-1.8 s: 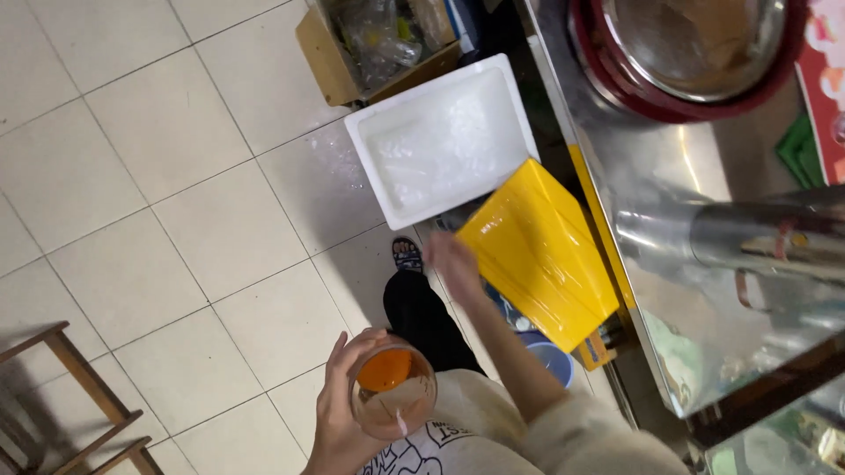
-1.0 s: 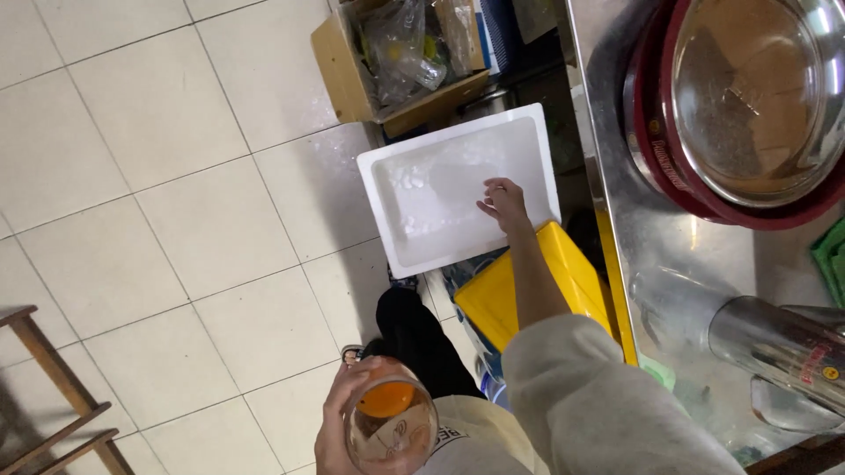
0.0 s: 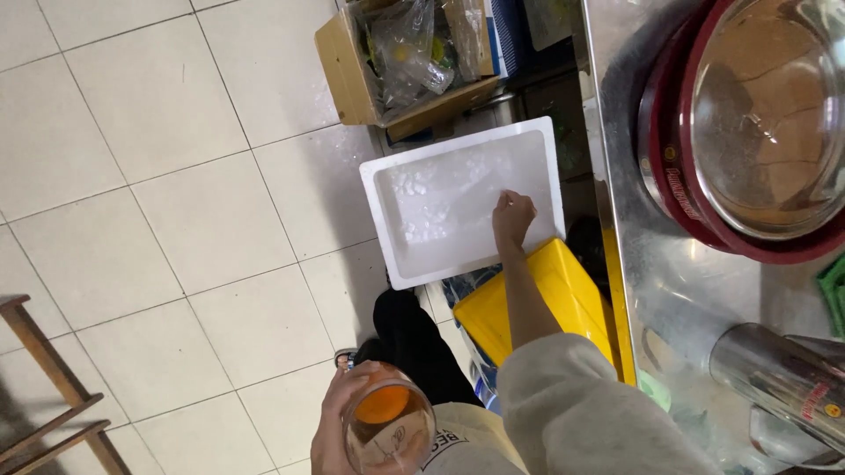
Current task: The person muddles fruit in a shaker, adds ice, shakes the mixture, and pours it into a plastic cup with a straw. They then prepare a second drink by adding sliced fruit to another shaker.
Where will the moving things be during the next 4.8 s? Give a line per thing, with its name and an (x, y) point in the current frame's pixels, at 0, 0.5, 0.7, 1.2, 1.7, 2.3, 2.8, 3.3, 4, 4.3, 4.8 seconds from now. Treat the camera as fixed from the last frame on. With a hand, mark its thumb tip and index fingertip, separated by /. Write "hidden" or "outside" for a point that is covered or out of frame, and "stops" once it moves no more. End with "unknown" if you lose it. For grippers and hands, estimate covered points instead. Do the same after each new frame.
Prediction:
clear plastic shaker cup: (387, 422) (372, 335) (390, 327) (405, 360) (375, 375) (346, 462) outside outside outside outside outside
yellow ice box lid: (548, 301) (548, 301) (548, 301) (548, 301) (548, 301) (548, 301) (475, 235) (468, 206) (442, 152) stops
translucent plastic ice scoop jug: (475, 205) (480, 285) (443, 427) outside (485, 310) (504, 286) hidden hidden hidden hidden hidden
left hand: (440, 458)/(363, 383) (409, 357)/(355, 308) (421, 346)/(367, 305) (413, 368)/(386, 335) (411, 399)/(353, 346) outside/(322, 424) outside/(351, 474) outside outside outside outside
right hand: (503, 197)/(504, 196) (511, 303)/(507, 301) (489, 391)/(478, 388) (466, 414)/(448, 421) (536, 321)/(527, 321) (505, 351)/(485, 340) (461, 275)/(451, 282) (469, 271)/(462, 291) outside outside outside

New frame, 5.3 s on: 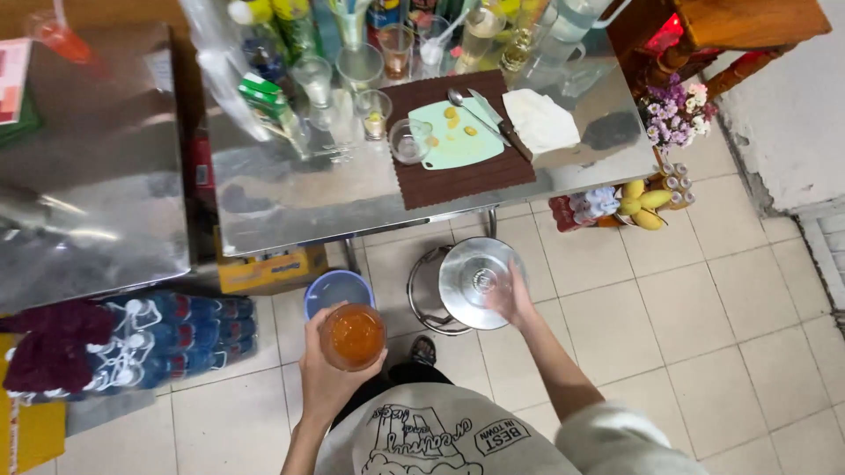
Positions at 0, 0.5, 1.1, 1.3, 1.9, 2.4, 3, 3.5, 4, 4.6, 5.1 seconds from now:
clear plastic shaker cup: (351, 336) (352, 205) (376, 119) (380, 118) (372, 107) (372, 110) (364, 115) (387, 135) (408, 153) (415, 165) (415, 165)
clear shaker strainer lid: (409, 141) (409, 141) (399, 108) (385, 102) (375, 100) (373, 92) (362, 91) (388, 115) (412, 136) (418, 148) (418, 148)
small clear shaker cap: (408, 141) (408, 141) (405, 110) (390, 111) (380, 114) (383, 109) (379, 113) hidden hidden hidden (386, 129)
left hand: (386, 358)/(335, 306) (384, 242)/(336, 199) (405, 153)/(367, 119) (404, 150)/(365, 117) (404, 154)/(367, 102) (405, 152)/(371, 111) (400, 141)/(367, 101) (385, 131)/(344, 94) (409, 171)/(359, 162) (400, 237)/(391, 234) (362, 178)/(372, 187)
right hand: (509, 261)/(491, 278) (441, 148)/(398, 162) (379, 131)/(406, 104) (371, 135)/(394, 95) (370, 136)/(383, 97) (377, 122)/(386, 92) (367, 99)/(368, 60) (318, 115)/(299, 82) (351, 134)/(325, 122) (344, 138)/(375, 139) (387, 119)/(382, 107)

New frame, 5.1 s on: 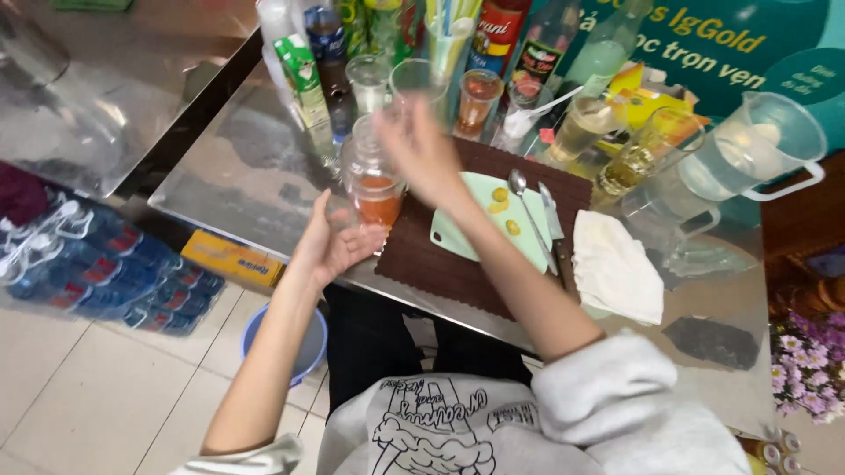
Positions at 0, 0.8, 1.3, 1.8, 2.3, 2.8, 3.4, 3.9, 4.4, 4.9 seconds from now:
clear plastic shaker cup: (376, 191) (485, 235) (658, 122) (615, 129) (649, 87) (707, 58) (687, 73) (690, 81) (678, 87) (697, 105)
clear shaker strainer lid: (371, 156) (499, 268) (658, 188) (610, 188) (637, 162) (728, 99) (684, 129) (688, 160) (684, 135) (687, 183)
small clear shaker cap: (370, 133) (499, 289) (641, 223) (597, 225) (615, 209) (706, 144) (663, 167) (660, 209) (664, 172) (653, 234)
left hand: (328, 189)/(347, 215) (455, 190)/(479, 202) (638, 56)/(675, 77) (621, 63)/(634, 91) (631, 31)/(645, 49) (695, 43)/(671, 45) (678, 21)/(669, 31) (666, 50)/(673, 70) (661, 36)/(678, 66) (674, 51)/(702, 88)
right hand: (370, 116)/(383, 107) (507, 314)/(496, 210) (659, 200)/(671, 120) (624, 170)/(636, 126) (605, 220)/(701, 60) (668, 215)/(746, 52) (653, 184)/(741, 43) (633, 242)/(747, 65) (666, 197)/(732, 62) (624, 262)/(769, 78)

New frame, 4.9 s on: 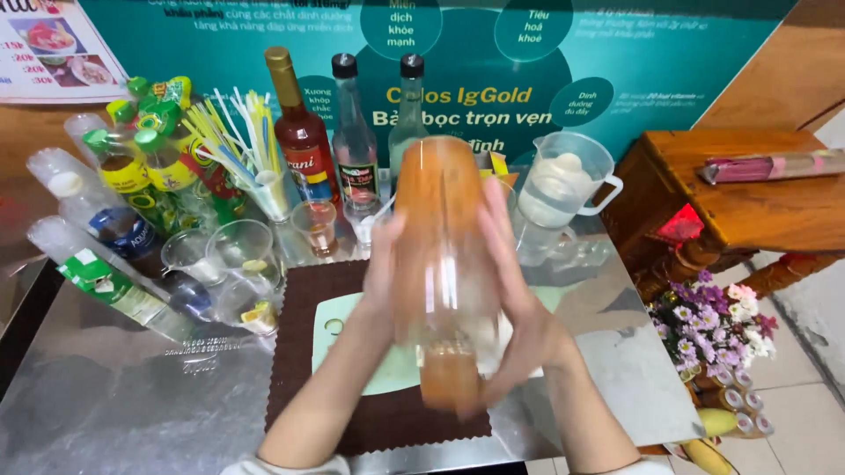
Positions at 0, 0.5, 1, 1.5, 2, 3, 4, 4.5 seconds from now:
clear plastic shaker cup: (442, 231) (429, 199) (432, 215) (428, 199) (436, 220) (437, 234) (441, 270) (435, 239)
clear shaker strainer lid: (448, 330) (441, 248) (438, 317) (439, 239) (445, 315) (444, 323) (445, 369) (453, 274)
small clear shaker cap: (450, 379) (448, 275) (442, 361) (446, 264) (448, 361) (446, 366) (449, 415) (464, 301)
left hand: (410, 183)/(463, 186) (413, 156)/(437, 160) (396, 180)/(442, 172) (395, 160)/(439, 158) (407, 171)/(455, 170) (410, 189)/(461, 194) (409, 222)/(453, 226) (402, 207)/(446, 213)
right hand: (453, 395)/(486, 190) (450, 329)/(464, 163) (448, 382)/(465, 180) (448, 320)/(457, 162) (469, 275)/(469, 192) (450, 305)/(472, 215) (477, 277)/(480, 209) (474, 331)/(466, 217)

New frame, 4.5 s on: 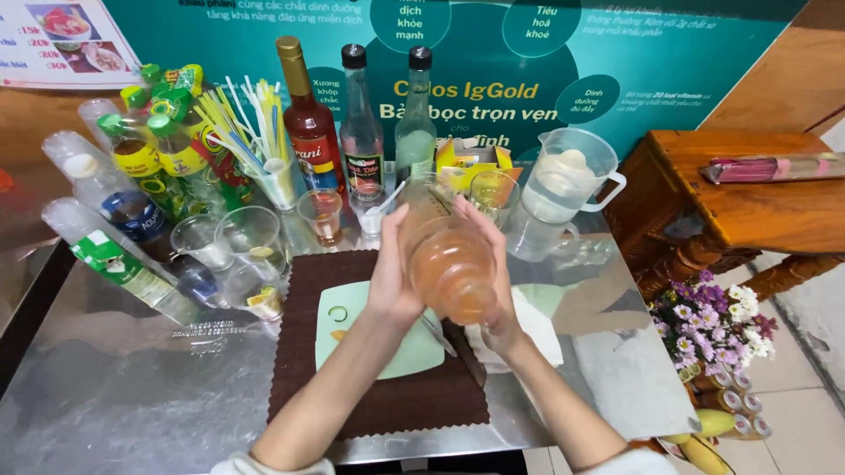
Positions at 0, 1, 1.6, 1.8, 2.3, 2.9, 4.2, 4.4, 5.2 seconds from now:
clear plastic shaker cup: (440, 237) (429, 195) (430, 217) (447, 227) (447, 243) (581, 214) (551, 242) (540, 254) (525, 261)
clear shaker strainer lid: (457, 273) (432, 254) (448, 222) (475, 223) (503, 218) (652, 217) (638, 234) (625, 231) (610, 239)
small clear shaker cap: (467, 300) (435, 286) (462, 227) (495, 222) (537, 208) (687, 221) (683, 229) (673, 220) (651, 226)
left hand: (409, 206)/(451, 213) (400, 165)/(432, 172) (389, 179)/(418, 189) (399, 195)/(437, 197) (404, 241)/(407, 244) (304, 263)/(293, 190) (325, 279)/(318, 227) (335, 282)/(326, 232) (347, 282)/(342, 241)
right hand: (476, 328)/(471, 217) (442, 310)/(457, 167) (415, 267)/(466, 205) (398, 256)/(523, 203) (434, 250)/(570, 195) (625, 227)/(647, 199) (621, 237)/(664, 202) (541, 279)/(647, 215) (556, 275)/(650, 226)

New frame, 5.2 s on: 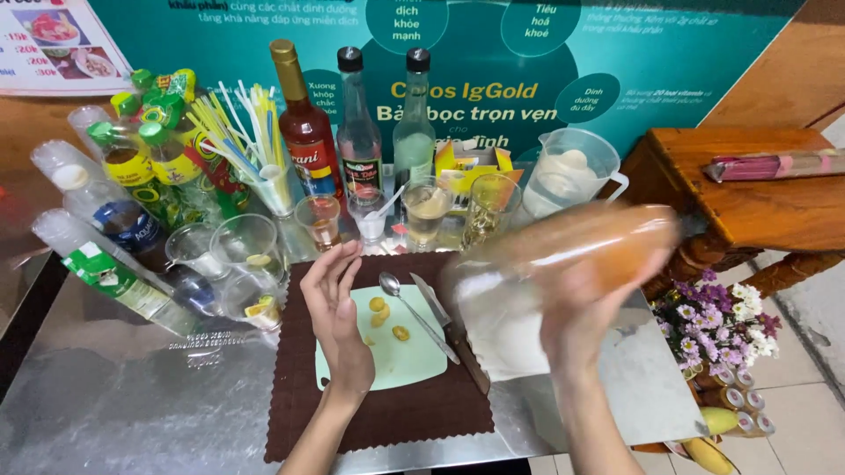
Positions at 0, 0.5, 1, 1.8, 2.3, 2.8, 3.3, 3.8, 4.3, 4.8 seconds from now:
clear plastic shaker cup: (528, 268) (508, 295) (526, 284) (478, 302) (532, 255) (422, 329) (421, 345) (435, 369) (428, 349) (345, 346)
clear shaker strainer lid: (615, 245) (588, 265) (608, 262) (520, 257) (612, 236) (433, 298) (438, 326) (449, 343) (438, 319) (348, 314)
small clear shaker cap: (657, 232) (628, 251) (649, 252) (546, 238) (649, 225) (440, 282) (449, 310) (464, 317) (457, 273) (466, 309)
left hand: (346, 296)/(341, 250) (359, 308)/(351, 258) (356, 312)/(350, 266) (405, 342)/(364, 276) (398, 340)/(365, 278) (462, 355)/(406, 282) (453, 373)/(412, 296) (454, 411)/(446, 319) (456, 380)/(433, 302) (381, 381)/(342, 309)
right hand: (561, 284)/(656, 231) (598, 291)/(623, 232) (558, 291)/(644, 262) (482, 296)/(555, 215) (603, 258)/(599, 213) (432, 332)/(457, 234) (422, 331)/(432, 286) (442, 340)/(432, 304) (466, 306)/(435, 250) (449, 325)/(455, 287)

